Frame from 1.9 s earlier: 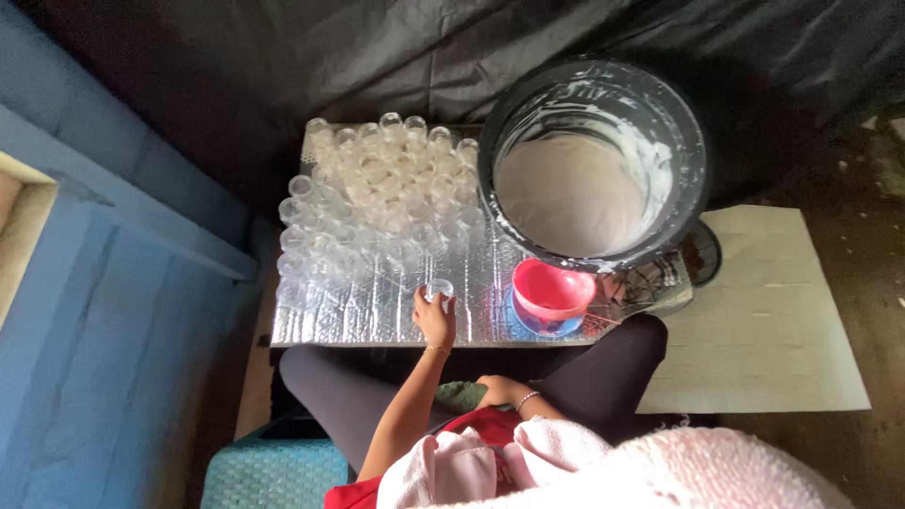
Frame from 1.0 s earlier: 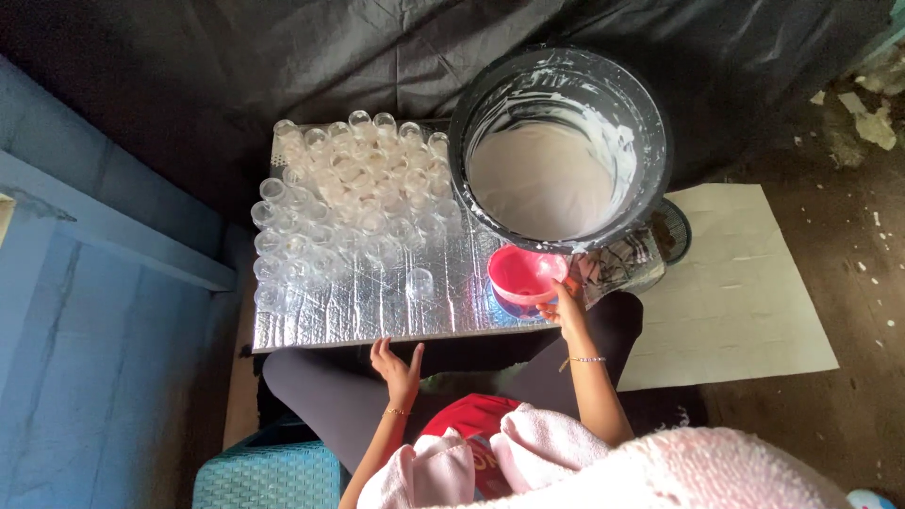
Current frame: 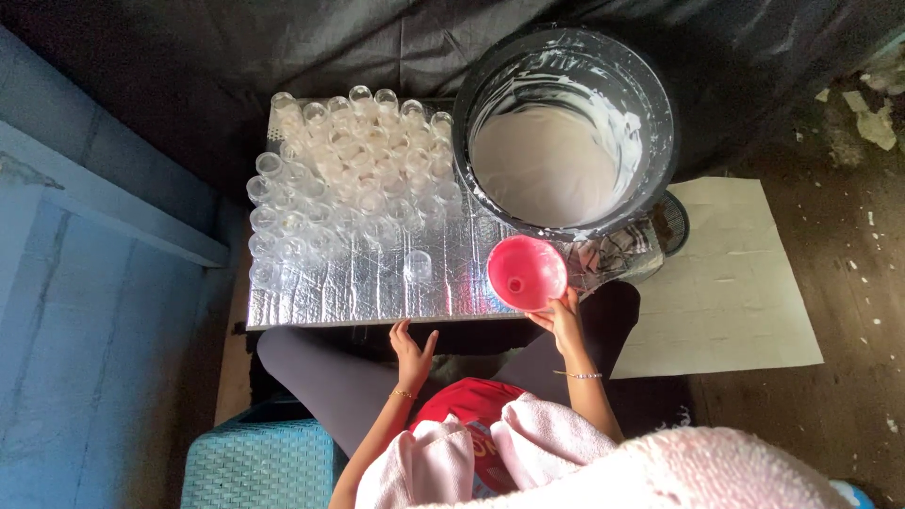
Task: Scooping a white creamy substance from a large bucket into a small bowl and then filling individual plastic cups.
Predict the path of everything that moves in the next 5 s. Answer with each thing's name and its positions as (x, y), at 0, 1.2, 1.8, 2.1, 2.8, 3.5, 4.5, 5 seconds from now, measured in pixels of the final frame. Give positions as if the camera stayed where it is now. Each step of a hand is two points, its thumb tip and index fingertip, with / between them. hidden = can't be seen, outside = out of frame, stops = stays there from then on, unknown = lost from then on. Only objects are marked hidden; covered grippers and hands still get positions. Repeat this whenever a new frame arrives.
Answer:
pink plastic funnel: (526, 273) (475, 235) (434, 244) (460, 242) stops
cream-coated spoon with pink handle: hidden (529, 268) (529, 268) (529, 268) (530, 264) (582, 195) (521, 143) (556, 160)
left hand: (436, 331)/(408, 318) (394, 283)/(395, 278) (380, 247)/(408, 248) (415, 242)/(440, 248) (406, 268)/(404, 267) (319, 324)/(350, 311) (303, 339)/(340, 317) (305, 336)/(340, 316)
right hand: (549, 295)/(562, 282) (506, 246)/(508, 237) (465, 258)/(475, 236) (483, 262)/(499, 243) (552, 279)/(550, 273) (605, 245)/(603, 260) (535, 185)/(517, 178) (572, 206)/(580, 214)

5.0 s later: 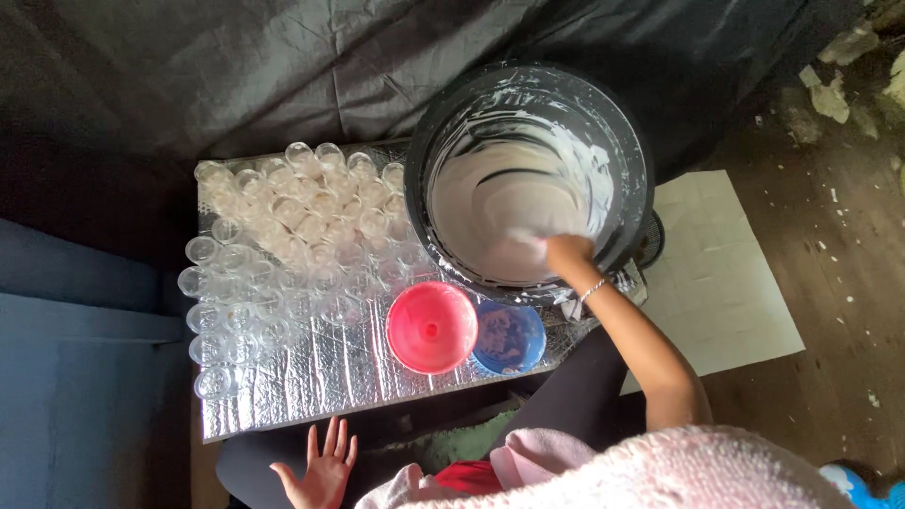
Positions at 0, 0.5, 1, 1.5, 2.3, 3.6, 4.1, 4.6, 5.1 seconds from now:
cream-coated spoon with pink handle: (532, 240) (525, 224) (542, 238) (552, 239) (459, 202) (486, 263) (474, 274) (471, 301) (449, 385)
left hand: (272, 464)/(311, 426) (272, 463)/(312, 423) (270, 464)/(311, 425) (270, 463)/(312, 421) (263, 468)/(306, 423) (265, 463)/(309, 420) (266, 465)/(307, 425) (274, 467)/(311, 430) (389, 409)/(363, 386)
right hand: (551, 257)/(561, 267) (541, 240)/(540, 241) (569, 243)/(574, 258) (556, 257)/(575, 254) (487, 207)/(471, 202) (507, 258)/(506, 256) (499, 269)/(497, 264) (503, 275)/(501, 284) (482, 335)/(480, 324)

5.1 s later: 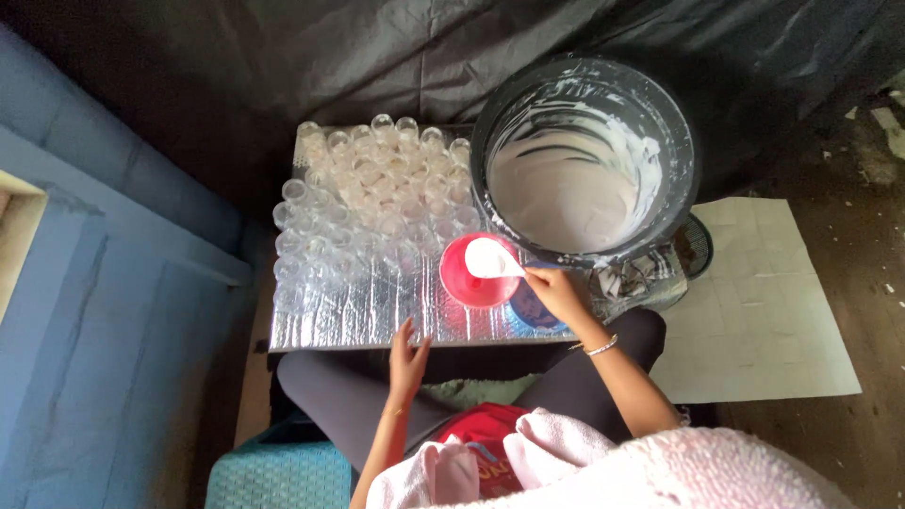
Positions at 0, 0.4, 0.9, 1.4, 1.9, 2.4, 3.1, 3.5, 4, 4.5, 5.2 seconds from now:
cream-coated spoon with pink handle: (498, 262) (490, 268) (491, 279) (492, 281) (490, 271) (490, 284) (487, 254) (489, 272) (491, 264) (487, 270) (489, 251)
left hand: (430, 340)/(410, 317) (459, 314)/(451, 288) (471, 302)/(466, 297) stops
right hand: (524, 278)/(522, 271) (521, 296)/(513, 284) (510, 292)/(504, 289) (510, 294)/(503, 293) (512, 282)/(509, 287) (509, 292)/(505, 299) (510, 273)/(500, 261) (515, 276)/(510, 283) (512, 284)/(506, 272) (506, 287)/(506, 289) (511, 269)/(504, 257)

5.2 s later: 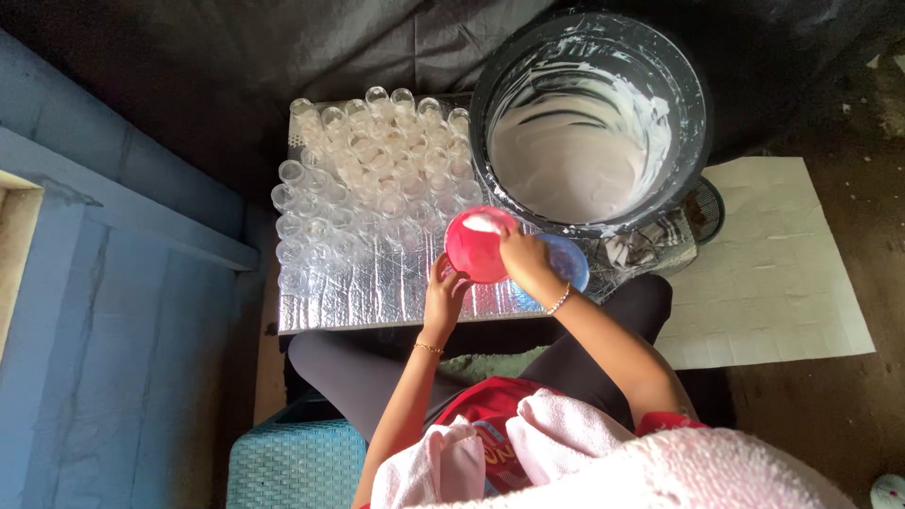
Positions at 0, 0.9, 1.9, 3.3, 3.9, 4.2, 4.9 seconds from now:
cream-coated spoon with pink handle: (486, 226) (488, 222) (493, 252) (482, 258) (498, 266) (488, 242) (500, 227)
left hand: (473, 281)/(467, 277) (476, 280)/(470, 276) (471, 281)/(463, 275) (470, 280)/(463, 274) (473, 282)/(466, 275) (478, 284)/(470, 278) (465, 277)/(450, 253)
right hand: (509, 244)/(502, 232) (511, 247)/(504, 231) (510, 253)/(509, 261) (489, 241)/(498, 246) (494, 236)/(500, 244) (504, 225)/(506, 233) (520, 263)/(517, 240)

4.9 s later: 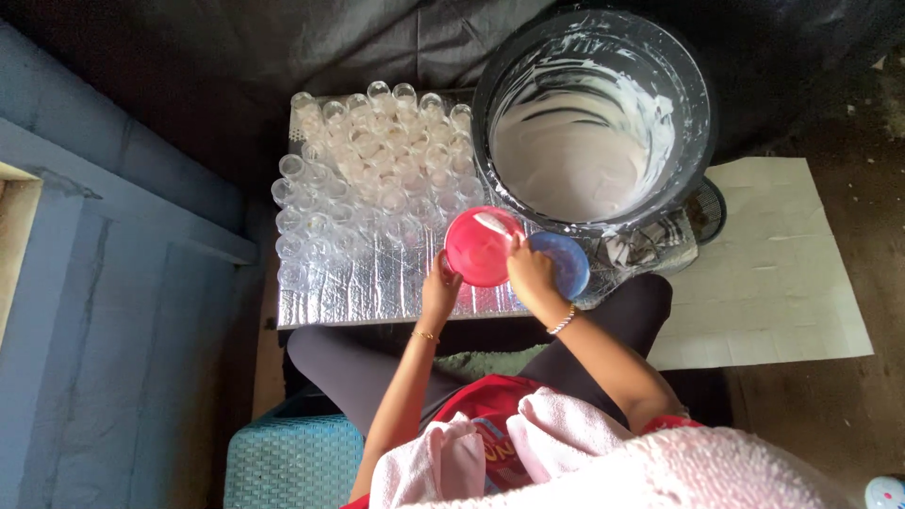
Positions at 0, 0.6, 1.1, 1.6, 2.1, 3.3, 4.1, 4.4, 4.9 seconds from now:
cream-coated spoon with pink handle: (498, 226) (489, 261) (492, 229) (494, 227) (488, 245) (479, 228) (491, 257) (491, 251) (489, 239)
left hand: (463, 275)/(448, 251) (469, 278)/(452, 261) (470, 278)/(456, 264) (471, 279)/(455, 267) (470, 281)/(454, 271) (467, 277)/(454, 264) (455, 256)/(442, 253) (458, 267)/(448, 241) (468, 277)/(449, 256)
right hand: (517, 263)/(515, 240) (506, 277)/(504, 271) (511, 261)/(505, 240) (513, 260)/(511, 244) (505, 266)/(503, 256) (503, 250)/(496, 242) (506, 266)/(507, 276) (511, 267)/(504, 260) (508, 266)/(505, 251)

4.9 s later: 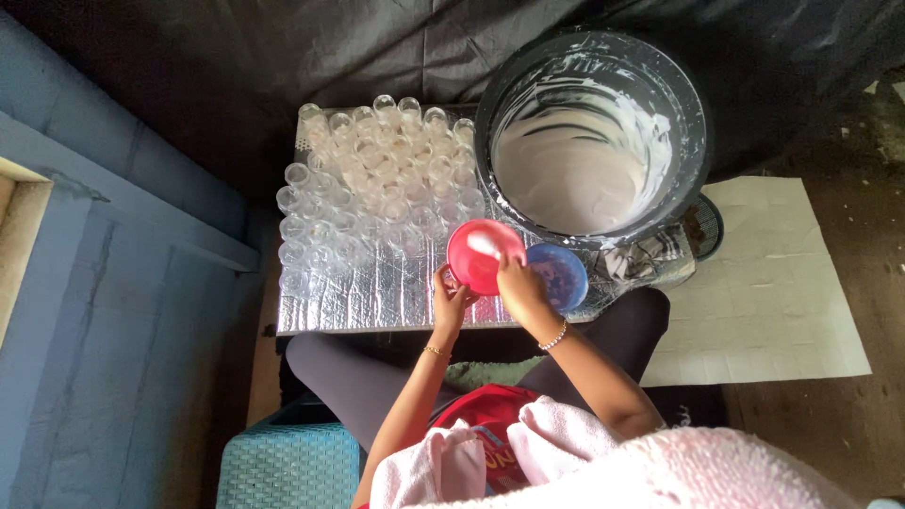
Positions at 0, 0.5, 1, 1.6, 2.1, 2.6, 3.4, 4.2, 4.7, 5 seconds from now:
cream-coated spoon with pink handle: (489, 247) (495, 234) (485, 244) (491, 272) (492, 249) (493, 272) (489, 246) (488, 247) (497, 263) (482, 235)
left hand: (468, 285)/(449, 264) (472, 291)/(453, 274) (471, 289)/(452, 273) (459, 282)/(449, 274) (464, 286)/(446, 264) (468, 290)/(447, 272) (469, 290)/(446, 272) (467, 289)/(446, 269) (459, 278)/(448, 252) (455, 267)/(450, 242)
right hand: (508, 275)/(505, 260) (511, 264)/(509, 254) (504, 264)/(497, 250) (498, 276)/(503, 287) (505, 270)/(506, 267) (501, 281)/(501, 283) (509, 276)/(505, 259) (510, 268)/(499, 254) (508, 270)/(504, 273) (504, 250)/(500, 246)

